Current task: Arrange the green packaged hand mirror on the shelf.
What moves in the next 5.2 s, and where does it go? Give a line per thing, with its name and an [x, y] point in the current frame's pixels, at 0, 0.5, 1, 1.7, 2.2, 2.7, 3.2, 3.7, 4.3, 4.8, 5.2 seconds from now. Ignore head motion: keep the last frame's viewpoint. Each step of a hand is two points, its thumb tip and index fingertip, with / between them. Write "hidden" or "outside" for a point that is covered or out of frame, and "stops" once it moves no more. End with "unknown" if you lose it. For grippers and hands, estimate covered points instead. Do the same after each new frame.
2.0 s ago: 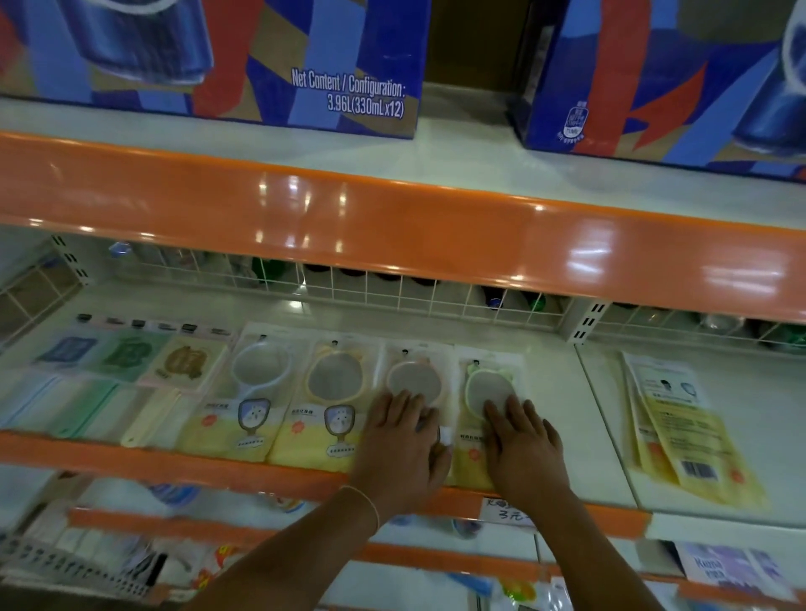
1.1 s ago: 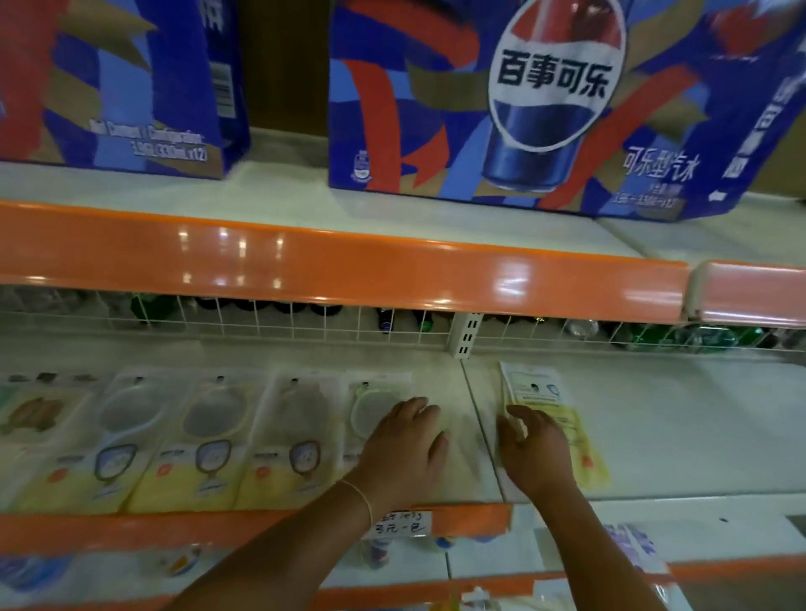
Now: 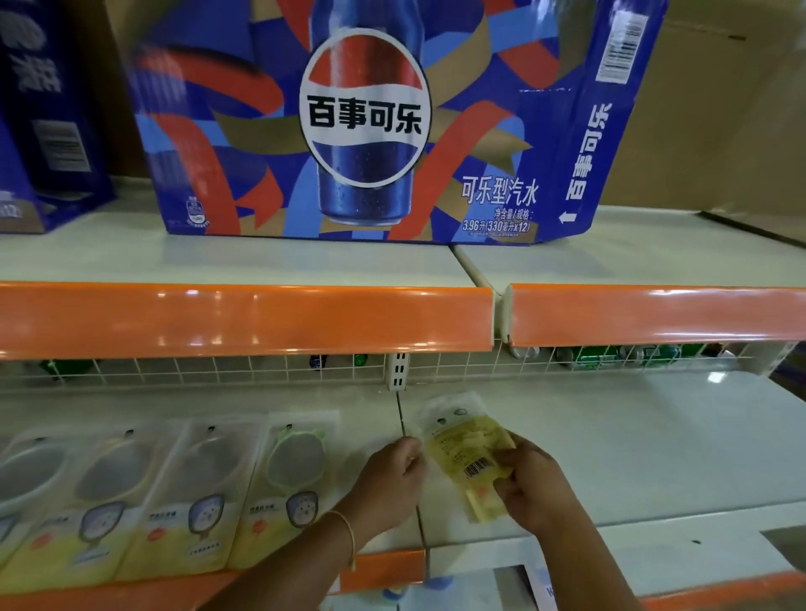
green hand mirror in yellow packet: [467, 443] [343, 470] [182, 541] [111, 539] [194, 560] [237, 570] [319, 484] [313, 491] [300, 497] [299, 489] [295, 487]
left hand: [426, 452]/[435, 462] [317, 436]/[337, 445] [142, 490]/[167, 494] [29, 514]/[112, 514] [144, 508]/[133, 505] [199, 523]/[193, 554] [230, 517]/[228, 491] [242, 530]/[240, 494] stops
right hand: [499, 468]/[482, 443] [360, 496]/[360, 459] [225, 536]/[222, 507] [30, 559]/[114, 491] [211, 521]/[192, 522] [240, 551]/[241, 537] [319, 461]/[348, 437] [289, 500]/[321, 469] [283, 513]/[315, 475] [283, 501]/[315, 470] [293, 498]/[325, 467]

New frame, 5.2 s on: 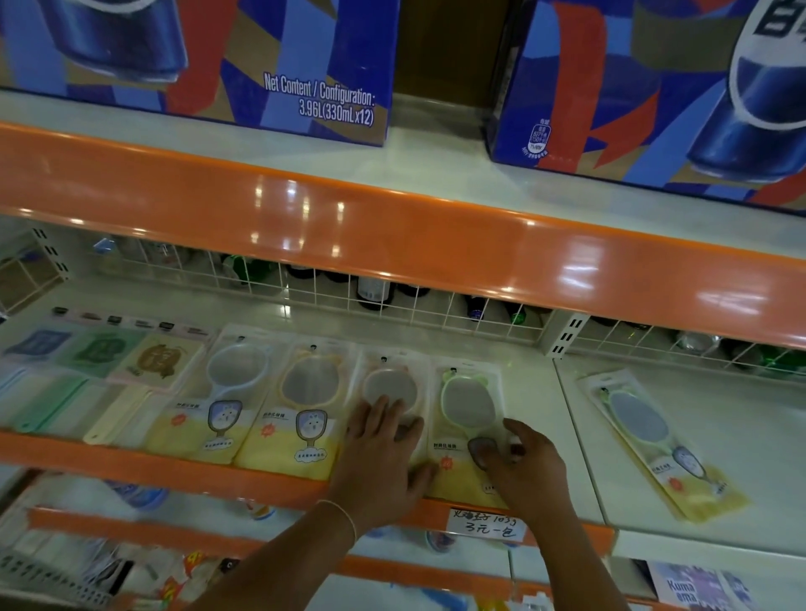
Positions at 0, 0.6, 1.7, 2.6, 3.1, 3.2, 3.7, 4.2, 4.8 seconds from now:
green hand mirror in yellow packet: [661, 445] [661, 445] [661, 445] [657, 445] [655, 447] [653, 446] [533, 445] [465, 457] [505, 434]
left hand: [430, 464]/[413, 425] [431, 460]/[412, 423] [445, 448]/[433, 435] [653, 435]/[625, 419] [640, 431]/[611, 417] [632, 424]/[603, 415] [487, 387]/[485, 415] [421, 400]/[413, 422] [420, 449]/[414, 420]
right hand: [480, 446]/[502, 423] [486, 458]/[502, 444] [541, 466]/[537, 449] [665, 465]/[689, 432] [671, 442]/[675, 461] [671, 440]/[667, 457] [559, 428]/[548, 442] [478, 439]/[477, 427] [517, 425]/[518, 421]

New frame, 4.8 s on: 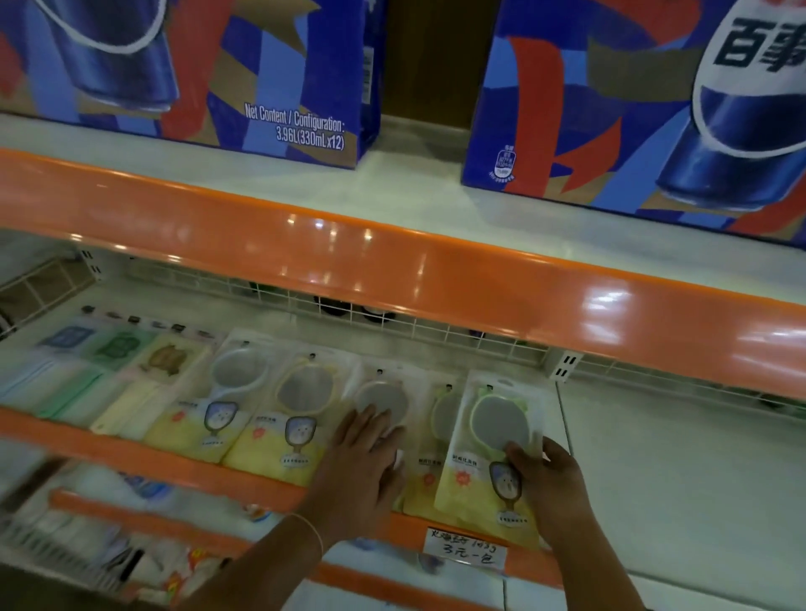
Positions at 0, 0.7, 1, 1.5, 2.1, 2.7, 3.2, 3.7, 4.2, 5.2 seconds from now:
green hand mirror in yellow packet: [494, 456] [460, 451] stops
left hand: [402, 464]/[401, 434] [415, 482]/[410, 440] [416, 483]/[409, 438] [410, 477]/[407, 438] [413, 473]/[407, 439] [414, 474]/[410, 434] [414, 477]/[416, 443] [413, 474]/[408, 435] [415, 480]/[407, 441] [404, 464]/[399, 426]
right hand: [504, 447]/[508, 444] [474, 439]/[491, 441] [482, 443]/[492, 444] [503, 457]/[498, 441] [507, 458]/[503, 439] [444, 458]/[439, 419] [442, 459]/[438, 420] [470, 461]/[485, 431] [458, 470]/[476, 446] [462, 461]/[471, 449]

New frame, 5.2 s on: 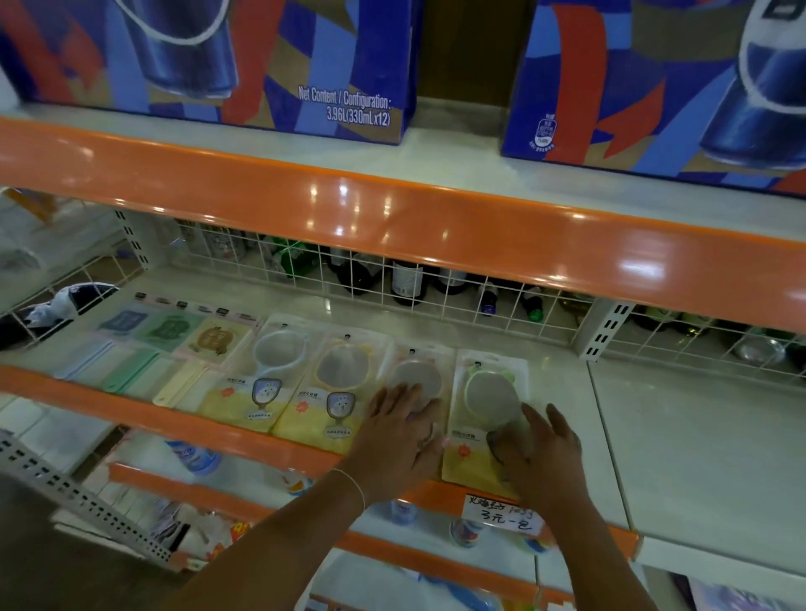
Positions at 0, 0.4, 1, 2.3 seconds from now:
left hand: [441, 435]/[434, 401] [310, 387]/[309, 348] [280, 399]/[291, 370] [264, 393]/[268, 378]
right hand: [497, 434]/[504, 423] [350, 405]/[365, 385] [311, 409]/[343, 378] [291, 393]/[328, 384]

